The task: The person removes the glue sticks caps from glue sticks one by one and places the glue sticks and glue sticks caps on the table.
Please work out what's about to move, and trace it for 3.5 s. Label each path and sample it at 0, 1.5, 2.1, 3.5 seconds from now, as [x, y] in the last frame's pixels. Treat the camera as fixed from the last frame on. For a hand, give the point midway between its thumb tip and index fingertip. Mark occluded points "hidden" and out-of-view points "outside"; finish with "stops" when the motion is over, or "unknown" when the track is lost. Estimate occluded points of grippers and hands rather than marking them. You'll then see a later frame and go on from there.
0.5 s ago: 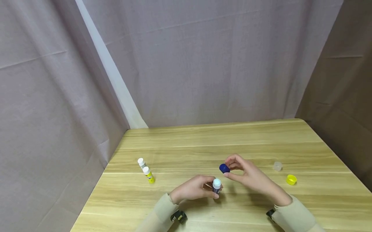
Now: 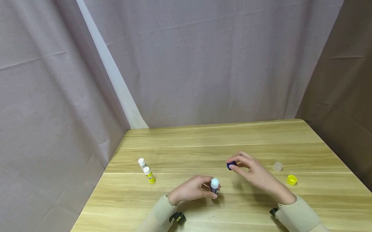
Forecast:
dark blue glue stick with white top: [215, 186] [203, 180] [183, 162] [179, 168]
dark blue glue stick cap: [231, 166] [266, 169] stops
left hand: [224, 191] [213, 185] [195, 165] [190, 171]
right hand: [234, 164] [264, 169] [264, 170] [258, 166]

